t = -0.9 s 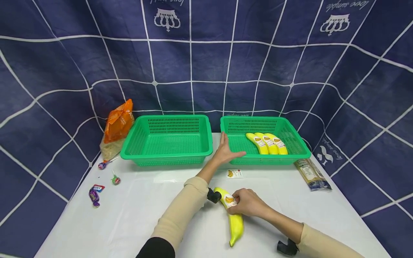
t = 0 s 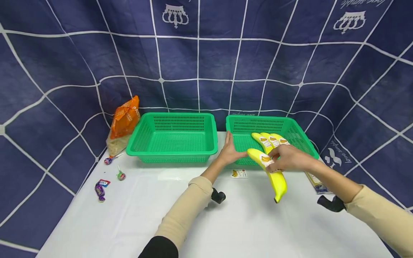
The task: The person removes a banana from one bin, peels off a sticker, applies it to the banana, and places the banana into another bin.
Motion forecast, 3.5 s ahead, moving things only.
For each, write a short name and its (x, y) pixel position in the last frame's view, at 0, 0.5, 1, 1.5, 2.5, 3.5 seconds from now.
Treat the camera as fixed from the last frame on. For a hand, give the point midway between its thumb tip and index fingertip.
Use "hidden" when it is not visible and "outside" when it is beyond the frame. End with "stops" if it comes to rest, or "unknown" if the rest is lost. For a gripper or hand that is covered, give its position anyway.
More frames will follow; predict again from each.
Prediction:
yellow banana with sticker: (272, 171) (267, 147) (261, 140) (260, 135) (259, 141) (254, 143)
right hand: (267, 167) (262, 143) (257, 138) (256, 134) (256, 140) (255, 144)

